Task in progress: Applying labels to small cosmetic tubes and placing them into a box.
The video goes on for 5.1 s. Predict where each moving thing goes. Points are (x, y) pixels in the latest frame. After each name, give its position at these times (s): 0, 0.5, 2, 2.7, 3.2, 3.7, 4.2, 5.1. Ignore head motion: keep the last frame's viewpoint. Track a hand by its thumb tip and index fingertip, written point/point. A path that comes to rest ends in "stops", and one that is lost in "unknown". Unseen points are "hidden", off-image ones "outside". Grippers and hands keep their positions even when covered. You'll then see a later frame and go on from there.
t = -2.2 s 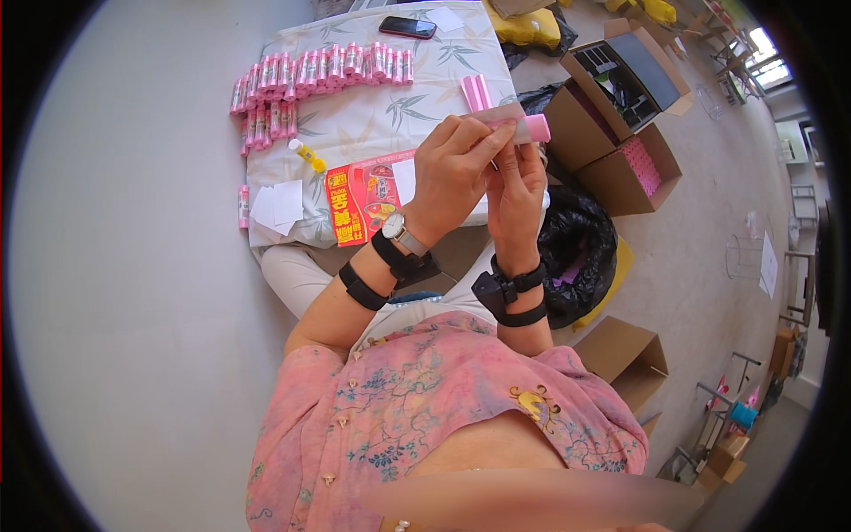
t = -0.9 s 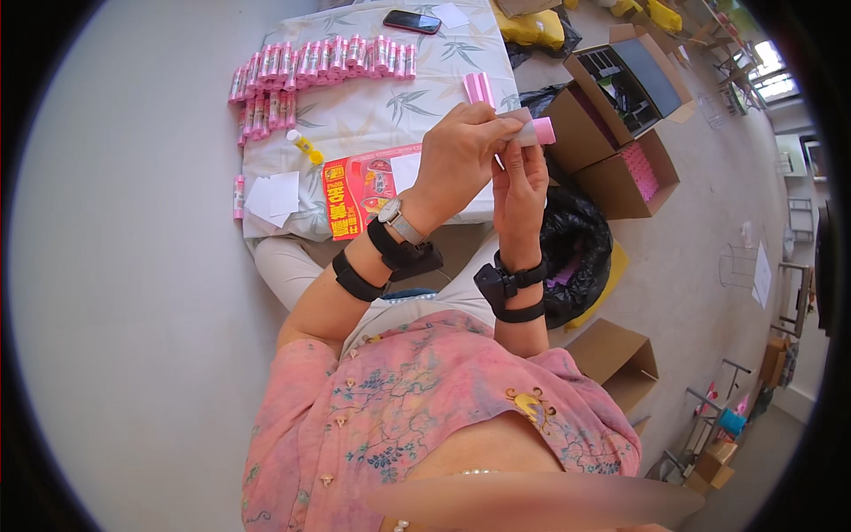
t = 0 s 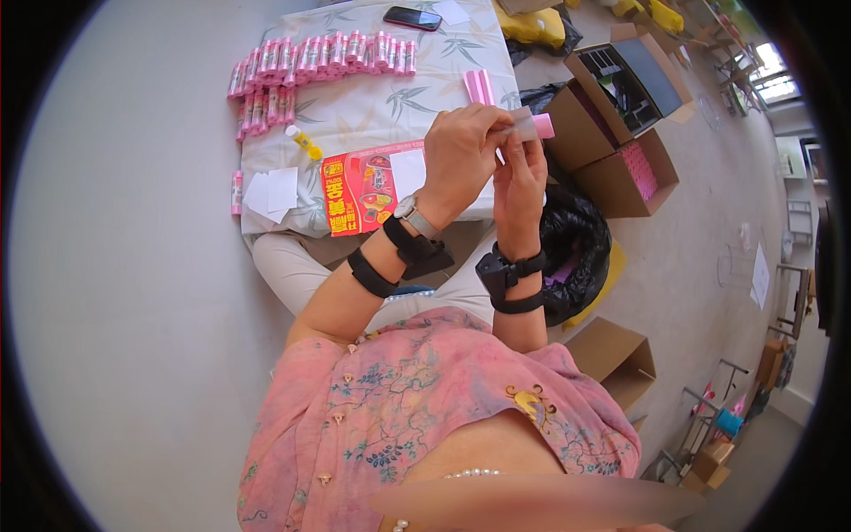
pink roll with printed label: (515, 129) (511, 126) (521, 127) (513, 136) (499, 138) (497, 140) (493, 130) (463, 123)
left hand: (503, 132)/(508, 121) (505, 126)/(505, 124) (501, 136)/(510, 122) (484, 149)/(500, 140) (470, 157)/(485, 145) (460, 166)/(483, 150) (461, 158)/(470, 144) (434, 145)/(437, 132)
right hand: (516, 136)/(513, 116) (514, 129)/(510, 115) (572, 146)/(513, 111) (549, 134)/(500, 120) (513, 130)/(486, 125) (529, 132)/(487, 125) (487, 123)/(476, 122) (513, 117)/(502, 98)

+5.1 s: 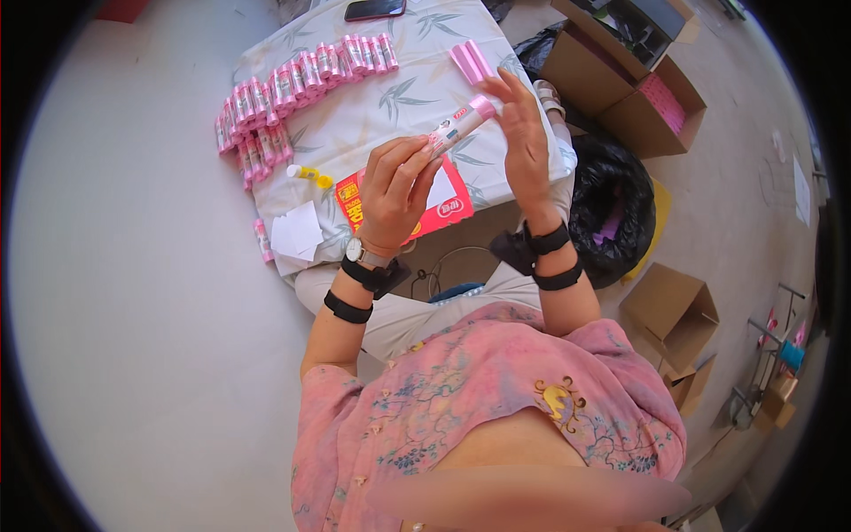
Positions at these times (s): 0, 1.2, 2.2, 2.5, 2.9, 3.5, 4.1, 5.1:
pink roll with printed label: (457, 126) (411, 82) (386, 52) stops
pink plastic roll: (477, 60) (477, 60) (477, 60) (488, 63) (467, 87) (439, 153) (426, 166) (432, 215)
left hand: (433, 160)/(430, 149) (412, 86)/(403, 83) (475, 83)/(471, 77) (451, 128)/(448, 118) (438, 145)/(440, 135) (421, 181)/(432, 155) (434, 222)/(404, 200) (399, 235)/(384, 208)
right hand: (512, 104)/(493, 81) (449, 123)/(460, 118) (483, 76)/(489, 67) (487, 73)/(494, 68) (482, 104)/(466, 94) (456, 182)/(446, 147) (428, 198)/(423, 162) (448, 202)/(441, 176)

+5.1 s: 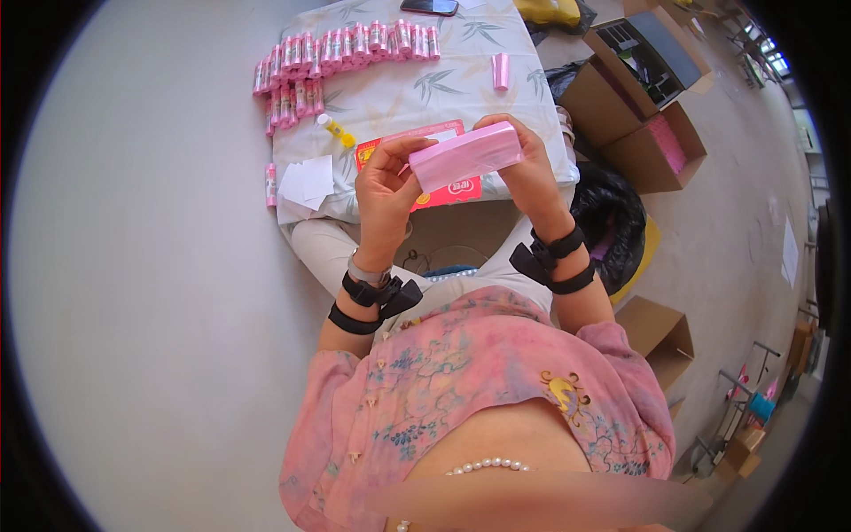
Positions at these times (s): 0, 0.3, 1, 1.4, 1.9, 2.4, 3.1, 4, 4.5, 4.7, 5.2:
pink plastic roll: (464, 153) (469, 154) (459, 165) (457, 158) (449, 149) (447, 142) (448, 133) (443, 127) (448, 128) (439, 128) (443, 156)
left hand: (429, 168)/(421, 141) (440, 167)/(432, 142) (429, 164)/(438, 156) (426, 159)/(435, 152) (423, 153)/(429, 146) (432, 157)/(432, 140) (426, 145)/(426, 132) (415, 128)/(419, 117) (453, 148)/(453, 127) (446, 149)/(442, 133) (447, 169)/(447, 153)
right hand: (476, 152)/(474, 129) (486, 147)/(481, 131) (489, 167)/(476, 141) (495, 160)/(473, 139) (492, 155)/(470, 139) (490, 153)/(474, 136) (485, 145)/(476, 126) (482, 136)/(471, 126) (469, 153)/(451, 155) (469, 152)/(454, 152) (463, 155)/(458, 158)

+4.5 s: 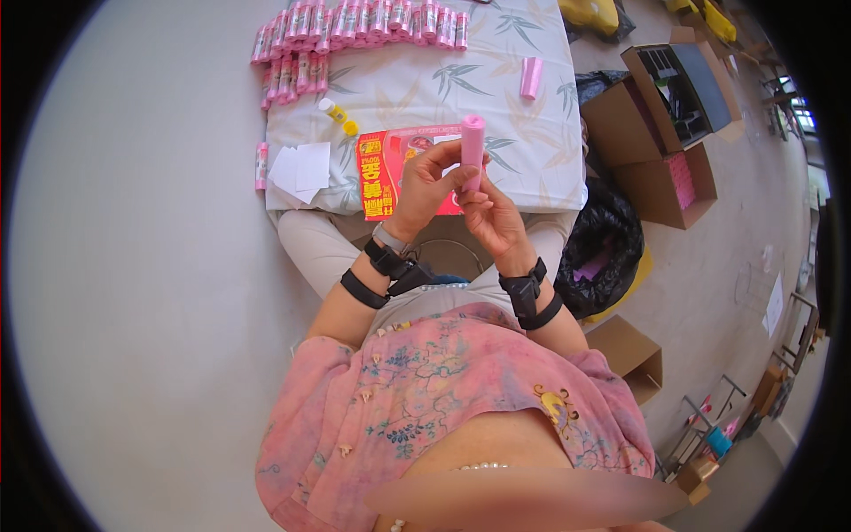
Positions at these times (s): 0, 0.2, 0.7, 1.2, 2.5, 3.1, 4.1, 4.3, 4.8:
pink plastic roll: (471, 156) (459, 151) (454, 174) (449, 168) stops
left hand: (470, 171)/(474, 145) (460, 166)/(458, 145) (455, 179)/(458, 162) (447, 171)/(446, 157) (445, 190)/(451, 172) (450, 190)/(457, 172) (446, 175)/(442, 170) (446, 172)/(439, 167) (442, 168)/(442, 160)

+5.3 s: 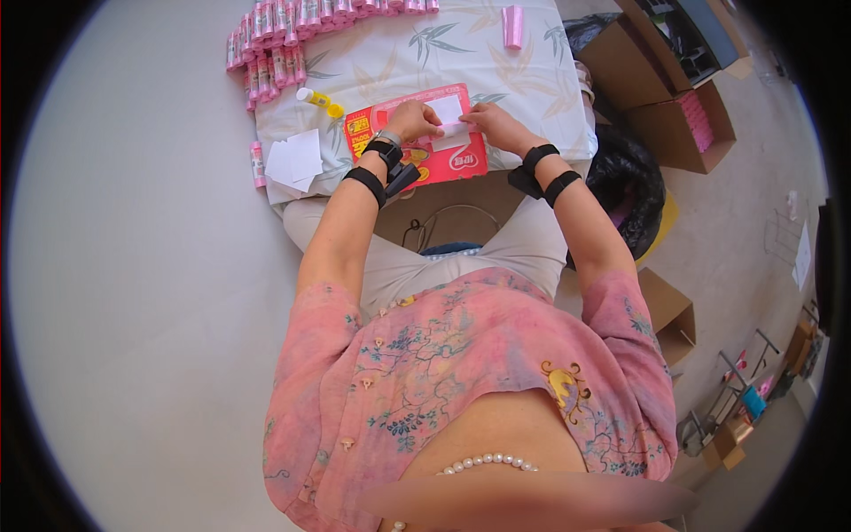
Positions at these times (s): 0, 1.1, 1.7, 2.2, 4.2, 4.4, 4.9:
pink plastic roll: (449, 129) (452, 130) (450, 129) (450, 128) (454, 118) (455, 116) (383, 80)
white-backed paper label: (449, 130) (450, 133) (450, 133) (450, 132) (455, 131) (454, 128) (396, 75)
left hand: (438, 134)/(437, 127) (440, 136)/(437, 127) (440, 136)/(438, 126) (440, 136)/(438, 126) (447, 126)/(450, 117) (449, 121)/(450, 113) (379, 79)/(385, 75)
right hand: (478, 128)/(461, 119) (468, 137)/(460, 121) (472, 132)/(459, 119) (472, 132)/(459, 119) (463, 122)/(464, 111) (454, 148)/(455, 132) (455, 143)/(458, 121)

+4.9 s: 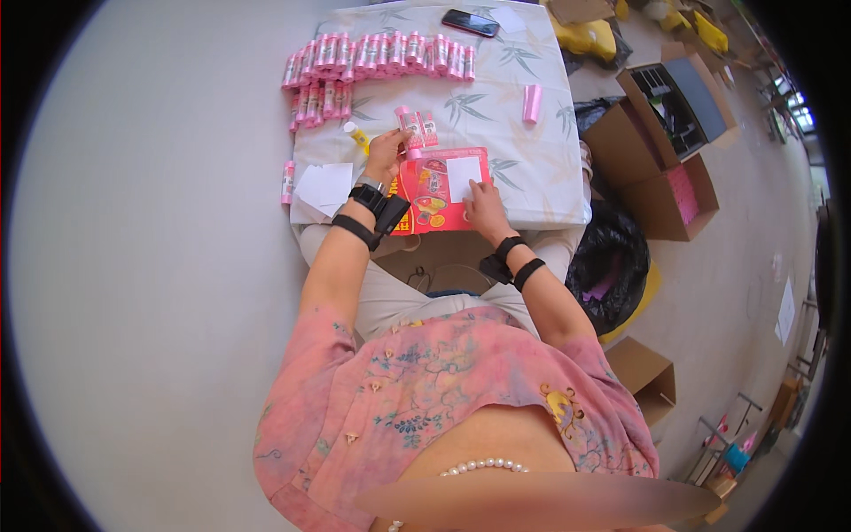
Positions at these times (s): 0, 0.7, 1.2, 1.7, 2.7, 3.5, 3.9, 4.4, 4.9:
pink plastic roll: (408, 133) (504, 126) (563, 149) (575, 155) (578, 155) (578, 157) (585, 158) stops
white-backed paper label: (420, 130) (490, 105) (552, 127) (563, 135) (576, 139) (578, 143) (587, 148) stops
left hand: (406, 131)/(410, 129) (491, 147)/(499, 121) (546, 173)/(574, 148) (550, 175)/(586, 150) (559, 167)/(588, 148) (561, 163)/(582, 145) (564, 161)/(580, 142) (565, 157)/(577, 143) (563, 152)/(570, 145)
right hand: (461, 198)/(466, 179) (505, 150)/(504, 118) (559, 165)/(559, 134) (569, 172)/(573, 140) (580, 169)/(580, 143) (579, 171)/(581, 142) unknown

